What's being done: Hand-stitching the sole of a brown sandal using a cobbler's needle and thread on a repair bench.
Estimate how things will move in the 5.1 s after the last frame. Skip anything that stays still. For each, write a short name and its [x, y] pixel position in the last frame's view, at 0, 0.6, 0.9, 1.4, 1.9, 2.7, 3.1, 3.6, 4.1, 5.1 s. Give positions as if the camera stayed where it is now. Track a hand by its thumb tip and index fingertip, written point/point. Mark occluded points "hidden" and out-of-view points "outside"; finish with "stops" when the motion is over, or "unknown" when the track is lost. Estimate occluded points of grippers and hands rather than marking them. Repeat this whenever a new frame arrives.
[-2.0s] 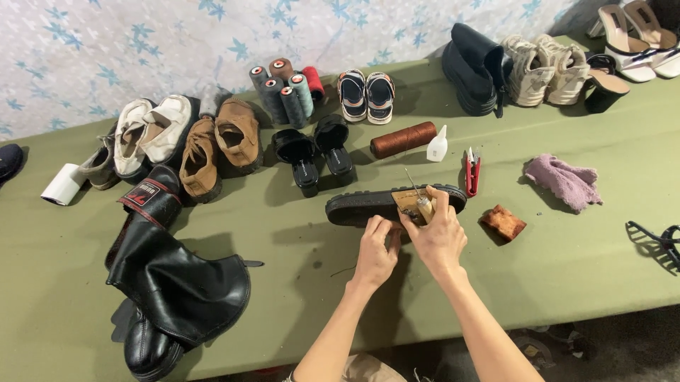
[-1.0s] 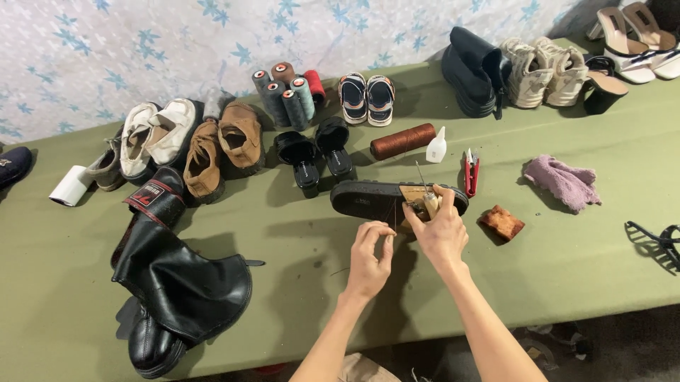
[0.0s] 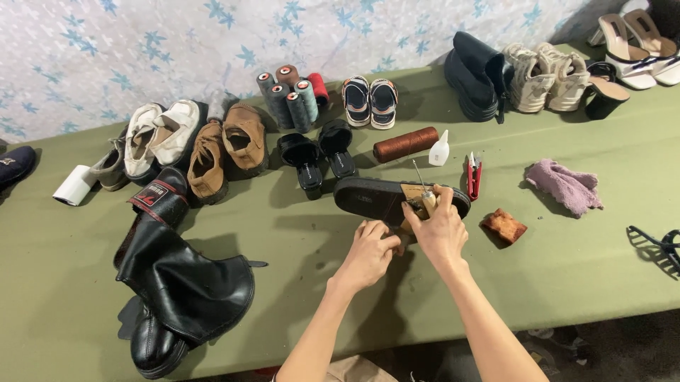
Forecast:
black slide sandal with tan strap: [401, 199] [404, 198] [403, 202] [402, 203] [401, 203] [401, 204] [403, 216] [397, 226] stops
wooden-handled stitching awl: [428, 196] [432, 198] [430, 209] [429, 211] [428, 209] [442, 195] [446, 190] [437, 203] [440, 212] [447, 215]
loose length of brown thread: [391, 255] [384, 256] [384, 254] [385, 255] [384, 254] [383, 256] [385, 265] [345, 270] hidden hidden
left hand: [391, 251]/[395, 254] [378, 219]/[380, 211] [392, 211]/[388, 206] [387, 212]/[389, 208] [383, 212]/[388, 208] [389, 215]/[393, 208] [384, 231]/[386, 222] [338, 257]/[338, 243] [377, 238]/[366, 216] [375, 235]/[377, 217]
right hand: [404, 207]/[435, 193] [407, 208]/[440, 192] [404, 218]/[438, 198] [404, 221]/[439, 200] [402, 219]/[438, 198] [413, 206]/[440, 191] [422, 204]/[448, 196] [410, 216]/[433, 197] [414, 229]/[434, 185] [425, 228]/[456, 188]

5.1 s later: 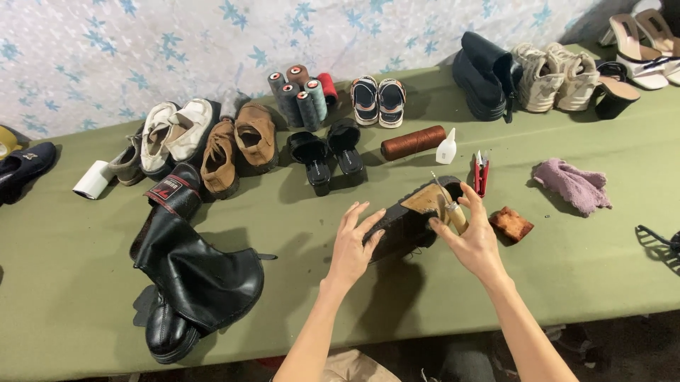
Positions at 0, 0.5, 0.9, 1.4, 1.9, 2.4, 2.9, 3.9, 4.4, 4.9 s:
black slide sandal with tan strap: [405, 218] [383, 210] stops
wooden-handled stitching awl: [453, 210] [441, 223] [418, 229] [400, 229] [395, 237] [398, 238] [400, 235] [395, 232] stops
loose length of brown thread: hidden [391, 251] [391, 251] [390, 256] [355, 265] [371, 220] [390, 254] [374, 259] stops
left hand: [381, 230]/[384, 212] [356, 213]/[353, 201] [383, 231]/[373, 229] [367, 223]/[366, 224] [359, 215]/[357, 218] [359, 214]/[360, 216] [380, 243]/[379, 243] [426, 381]/[440, 365] unknown
right hand: [431, 223]/[462, 184] [430, 234]/[440, 218] [417, 240]/[417, 228] [399, 242]/[401, 226] [395, 249]/[395, 235] [398, 248]/[399, 239] [401, 245]/[402, 235] [394, 244]/[396, 232] [390, 242]/[392, 227] [392, 244]/[396, 233]

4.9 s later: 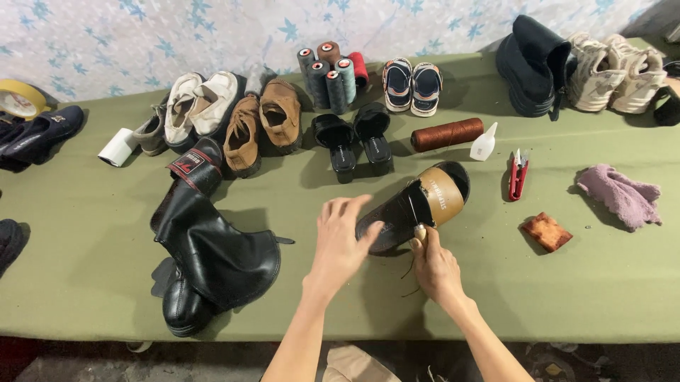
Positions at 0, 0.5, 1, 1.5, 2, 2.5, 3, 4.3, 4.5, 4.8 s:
black slide sandal with tan strap: [413, 207] [416, 210] [428, 217] [425, 215] [424, 214] [421, 211] [419, 211] [408, 204] stops
wooden-handled stitching awl: [420, 230] [423, 243] [440, 257] [439, 254] [431, 252] [428, 252] [428, 248] [409, 220] stops
left hand: [386, 226]/[379, 203] [383, 231]/[378, 213] [387, 236]/[390, 219] [388, 230]/[389, 214] [386, 225]/[386, 210] [384, 225]/[383, 209] [383, 223]/[383, 209] [388, 218]/[375, 208] stops
right hand: [416, 243]/[421, 232] [422, 257]/[423, 239] [439, 274]/[439, 267] [436, 271]/[434, 263] [432, 269]/[428, 255] [427, 267]/[425, 254] [427, 263]/[426, 252] [411, 233]/[408, 219] stops

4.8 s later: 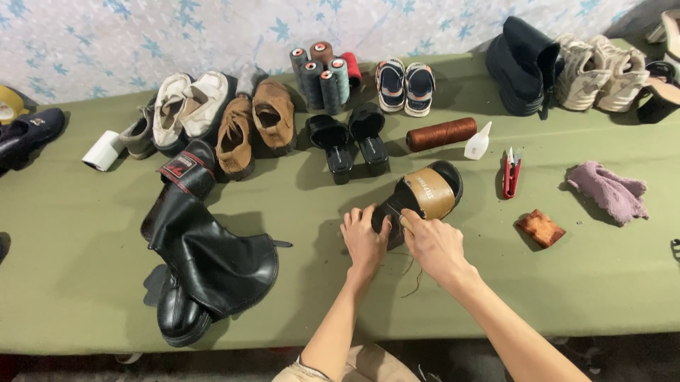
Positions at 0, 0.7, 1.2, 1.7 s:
wooden-handled stitching awl: [407, 220] [410, 218] [409, 215] [443, 224]
left hand: [387, 218]/[374, 207] [386, 217]/[375, 208] [388, 219]/[374, 207] [393, 248]/[381, 204]
right hand: [410, 232]/[406, 215] [413, 228]/[409, 211] [416, 227]/[406, 212] [452, 237]/[442, 217]

